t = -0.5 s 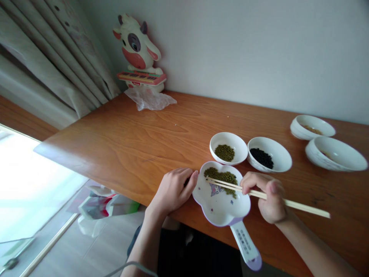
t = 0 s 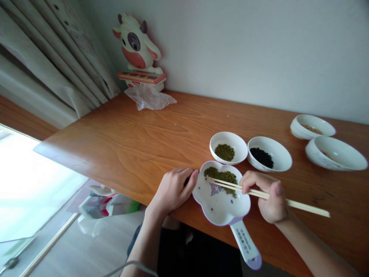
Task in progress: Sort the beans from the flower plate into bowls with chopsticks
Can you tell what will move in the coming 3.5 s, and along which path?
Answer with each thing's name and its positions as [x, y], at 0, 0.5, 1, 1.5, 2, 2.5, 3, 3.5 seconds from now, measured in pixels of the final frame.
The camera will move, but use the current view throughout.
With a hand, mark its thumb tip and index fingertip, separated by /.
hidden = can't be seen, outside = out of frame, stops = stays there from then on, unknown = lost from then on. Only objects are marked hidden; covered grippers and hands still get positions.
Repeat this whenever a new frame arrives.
pair of wooden chopsticks: [269, 197] [267, 198] [273, 198] [272, 194] [269, 194] [271, 195] [297, 196] [288, 202]
green mung bean: [206, 178] [206, 178] [206, 178] [206, 178] [208, 176] [208, 177] [222, 162] hidden
right hand: [281, 185]/[247, 197] [272, 186]/[243, 198] [286, 185]/[250, 198] [288, 183]/[250, 195] [279, 181]/[247, 194] [279, 181]/[248, 195] [333, 191]/[273, 192] [293, 193]/[257, 187]

